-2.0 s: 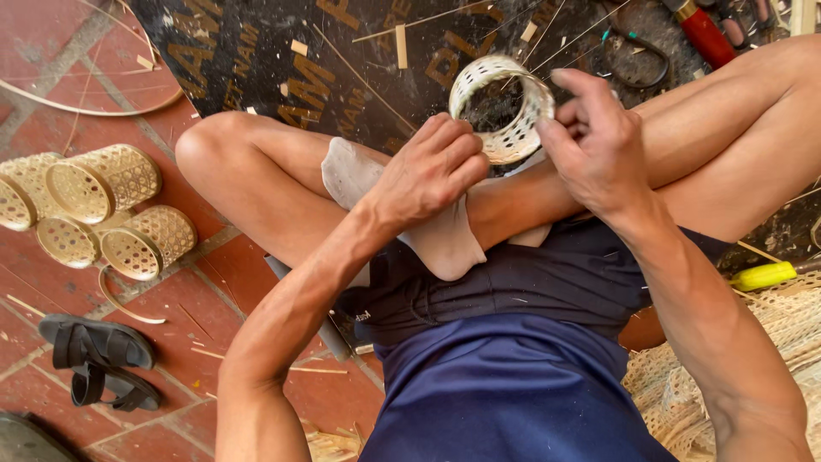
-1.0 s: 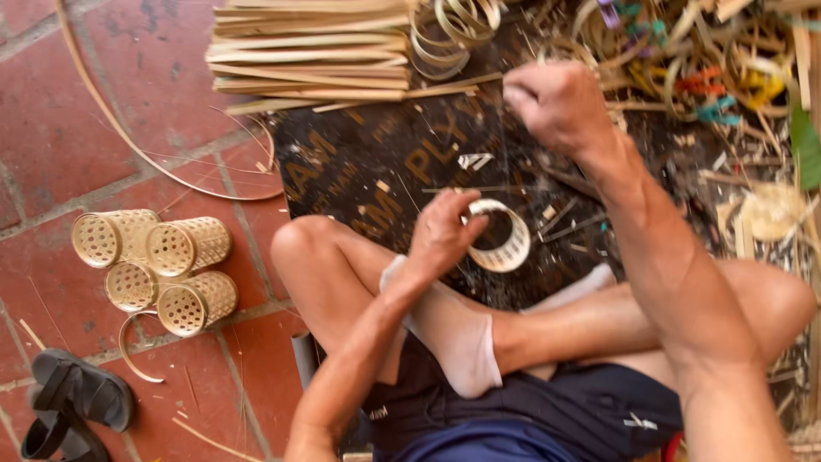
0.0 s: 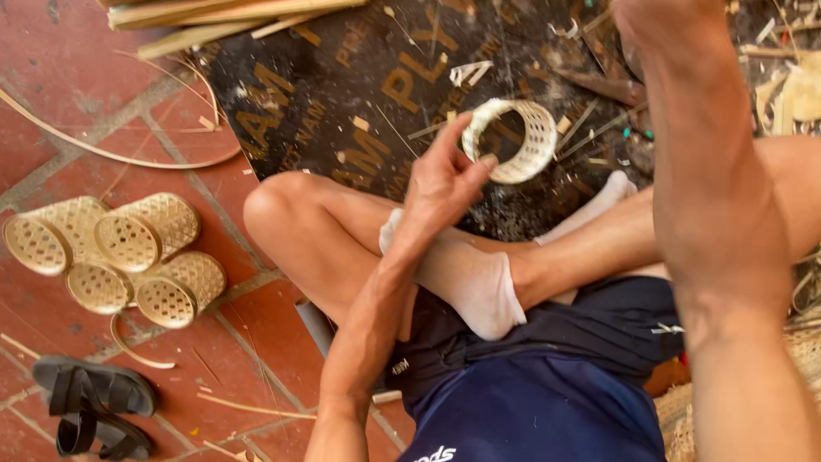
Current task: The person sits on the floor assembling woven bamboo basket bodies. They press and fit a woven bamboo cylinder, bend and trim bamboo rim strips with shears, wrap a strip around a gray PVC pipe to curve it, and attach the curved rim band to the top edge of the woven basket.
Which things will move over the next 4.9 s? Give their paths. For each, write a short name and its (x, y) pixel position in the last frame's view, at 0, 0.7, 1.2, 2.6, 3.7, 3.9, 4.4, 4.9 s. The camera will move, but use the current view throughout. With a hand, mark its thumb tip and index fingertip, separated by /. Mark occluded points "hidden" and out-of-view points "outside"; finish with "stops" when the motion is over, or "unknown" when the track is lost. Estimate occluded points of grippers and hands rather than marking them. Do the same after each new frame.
woven bamboo cylinder basket body: (511, 140) (519, 138) (517, 137) (502, 133) (518, 146) (517, 146) (516, 149) (521, 154)
round woven bamboo base disc: hidden (527, 138) (523, 137) (505, 135) (521, 147) (520, 147) (519, 149) (524, 155)
left hand: (485, 165)/(468, 123) (470, 130)/(466, 104) (485, 148)/(466, 104) (477, 133)/(452, 84) (471, 150)/(470, 145) (466, 151)/(461, 136) (470, 144)/(459, 122) (480, 151)/(473, 128)
right hand: outside (540, 129)/(544, 109) (520, 126)/(535, 93) (525, 116)/(523, 87) (544, 136)/(537, 128) (548, 135)/(544, 119) (552, 134)/(547, 129) (552, 136)/(546, 139)

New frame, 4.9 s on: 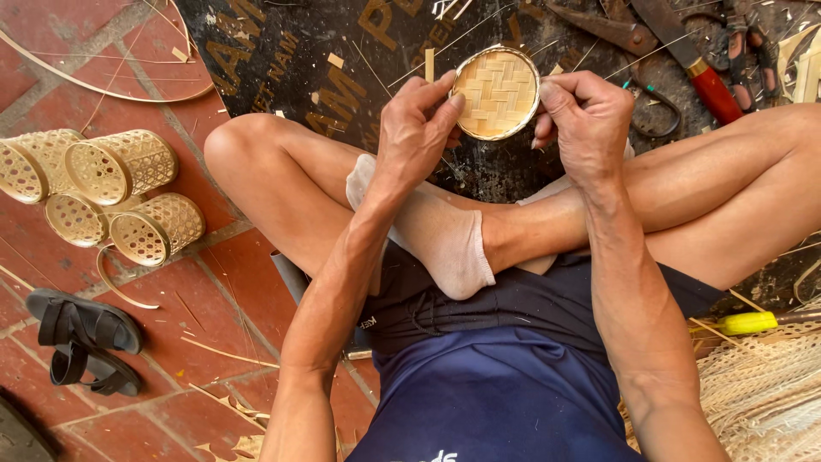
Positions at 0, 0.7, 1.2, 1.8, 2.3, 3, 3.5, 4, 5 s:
gray PVC pipe: (294, 284) (294, 284) (294, 284) (294, 284) (294, 284) (294, 284) (304, 269) (306, 271) (502, 236)
thin bamboo rim strip: hidden hidden hidden hidden hidden hidden hidden (705, 8) (660, 251)
left hand: (460, 97)/(456, 72) (469, 91)/(456, 76) (461, 77)/(451, 73) (446, 85)/(436, 77) (428, 88)/(423, 71) (311, 139)/(317, 130) (310, 261)/(279, 259) (285, 250)/(307, 230) (476, 216)/(517, 229)
right hand: (541, 83)/(536, 87) (530, 73)/(538, 82) (532, 71)/(532, 72) (520, 93)/(520, 92) (621, 38)/(609, 44) outside outside (687, 10)/(683, 27) (639, 246)/(643, 236)

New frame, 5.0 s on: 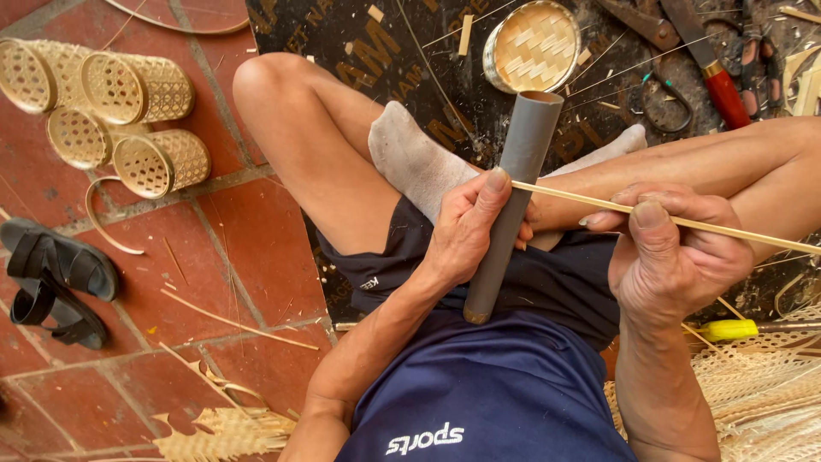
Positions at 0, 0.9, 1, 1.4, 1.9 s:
gray PVC pipe: (512, 205) (518, 207) (515, 208) (506, 237) (350, 195)
thin bamboo rim strip: (667, 218) (661, 244) (657, 252) (633, 244) (741, 164)
left hand: (493, 176)/(527, 201) (490, 178)/(527, 208) (486, 180)/(524, 210) (466, 222)/(514, 242) (314, 165)/(336, 163)
right hand: (650, 209)/(652, 203) (633, 219)/(637, 234) (636, 239)/(638, 251) (735, 262)/(701, 281) outside/(796, 156)

